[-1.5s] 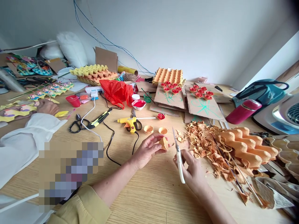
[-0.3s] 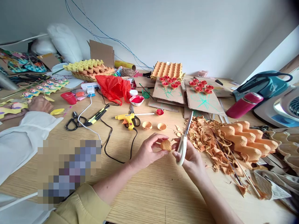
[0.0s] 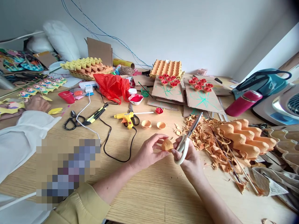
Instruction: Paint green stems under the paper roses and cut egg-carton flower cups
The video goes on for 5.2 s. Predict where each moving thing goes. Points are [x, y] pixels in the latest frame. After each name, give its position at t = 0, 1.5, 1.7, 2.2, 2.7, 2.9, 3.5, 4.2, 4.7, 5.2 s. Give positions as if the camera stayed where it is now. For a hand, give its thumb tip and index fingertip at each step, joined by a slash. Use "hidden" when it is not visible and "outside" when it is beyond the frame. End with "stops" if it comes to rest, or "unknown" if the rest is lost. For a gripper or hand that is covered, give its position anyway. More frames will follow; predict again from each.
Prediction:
white-handled scissors: [186, 140] [173, 153] [173, 153] [172, 153] [173, 152] [177, 149] [184, 148] [189, 140] [188, 139] [177, 150]
orange egg-carton cup: [167, 146] [161, 137] [161, 137] [162, 137] [161, 136] [160, 135] [160, 137] [162, 143] [167, 145] [159, 135]
left hand: [171, 152]/[169, 140] [162, 140]/[162, 134] [162, 140]/[162, 133] [163, 142]/[162, 134] [162, 141]/[161, 131] [161, 140]/[161, 129] [156, 132]/[162, 130] [158, 136]/[166, 139] [167, 145]/[168, 143] [162, 137]/[159, 135]
right hand: [172, 150]/[176, 143] [172, 158]/[178, 160] [171, 156]/[179, 162] [172, 158]/[177, 159] [171, 154]/[178, 161] [174, 153]/[177, 158] [178, 150]/[176, 150] [177, 151]/[177, 146] [174, 149]/[178, 143] [172, 153]/[175, 158]

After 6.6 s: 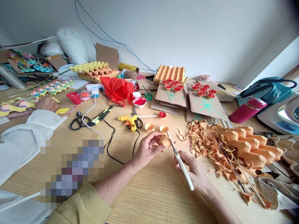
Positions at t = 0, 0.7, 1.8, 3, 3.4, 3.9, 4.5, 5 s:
white-handled scissors: [178, 159] [185, 153] [184, 153] [188, 157] [174, 168] [181, 163] [184, 155] [183, 155]
orange egg-carton cup: [164, 141] [161, 137] [162, 143] [163, 140] [159, 137] [159, 140] stops
left hand: [167, 147]/[164, 138] [162, 139]/[163, 134] [160, 138]/[169, 140] [163, 146]/[164, 134] [160, 143]/[161, 131] [158, 145]/[161, 134] [155, 145]/[159, 135] [156, 145]/[158, 131]
right hand: [174, 163]/[177, 169] [180, 156]/[178, 159] [179, 157]/[177, 160] [189, 159]/[196, 166] [176, 169]/[183, 172] [182, 165]/[189, 170] [184, 160]/[191, 165] [183, 160]/[191, 166]

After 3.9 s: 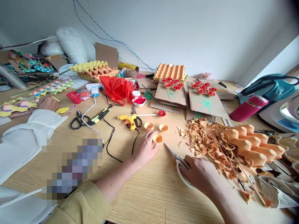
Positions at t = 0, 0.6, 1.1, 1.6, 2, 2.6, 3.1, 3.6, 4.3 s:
white-handled scissors: [180, 162] [183, 154] [182, 153] [182, 153] [182, 153] [181, 154] [172, 160] [173, 160] [175, 160]
left hand: [157, 144]/[160, 133] [155, 144]/[158, 134] [155, 144]/[157, 130] [156, 143]/[157, 130] [159, 143]/[161, 144] [156, 134]/[158, 136] [156, 136]/[161, 138] [158, 138]/[165, 141] [159, 139]/[165, 142]
right hand: [181, 163]/[188, 168] [183, 158]/[191, 164] [182, 158]/[190, 164] [181, 158]/[189, 164] [181, 157]/[190, 163] [176, 158]/[179, 165] [170, 163]/[171, 171] [170, 164]/[170, 168] [170, 165]/[175, 170]

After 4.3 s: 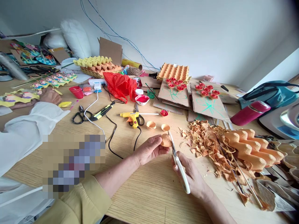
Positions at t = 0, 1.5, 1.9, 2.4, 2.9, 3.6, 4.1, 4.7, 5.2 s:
white-handled scissors: [177, 160] [178, 160] [179, 159] [178, 160] [178, 159] [178, 159] [187, 152] stops
left hand: [163, 138]/[168, 141] [166, 144]/[168, 141] [166, 142]/[170, 137] [168, 144]/[171, 137] [167, 142]/[171, 135] [166, 144]/[171, 135] [162, 143]/[165, 142] [162, 149]/[164, 136] [159, 147]/[165, 134]
right hand: [172, 164]/[176, 169] [174, 164]/[177, 169] [174, 164]/[179, 171] [174, 164]/[177, 169] [173, 163]/[177, 169] [173, 163]/[179, 170] [182, 155]/[183, 162] stops

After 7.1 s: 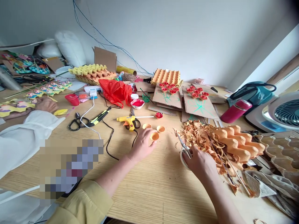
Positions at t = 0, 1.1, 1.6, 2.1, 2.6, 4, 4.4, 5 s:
white-handled scissors: [185, 149] [177, 148] [179, 147] [181, 146] [182, 147] [184, 145] stops
orange egg-carton cup: [155, 136] [156, 139] [159, 138] [159, 137] [159, 131] hidden hidden hidden
left hand: [153, 139]/[157, 132] [153, 143]/[154, 143] [156, 141]/[157, 142] [156, 135]/[155, 138] [157, 135]/[158, 138] [160, 136]/[162, 127] unknown
right hand: [182, 151]/[188, 156] [177, 152]/[182, 157] [177, 149]/[180, 155] [177, 149]/[179, 156] [179, 149]/[180, 156] [179, 147]/[181, 152] stops

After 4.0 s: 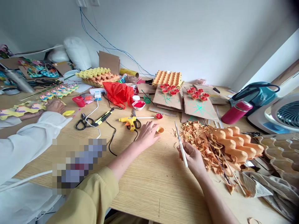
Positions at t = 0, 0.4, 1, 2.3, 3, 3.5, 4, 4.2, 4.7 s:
orange egg-carton cup: hidden hidden hidden [151, 131] [153, 132] [155, 133] [155, 136] [156, 136] [157, 140]
orange egg-carton cup: [146, 128] [146, 128] hidden [152, 134] [154, 134] [157, 137] [158, 139] [159, 140] [159, 143]

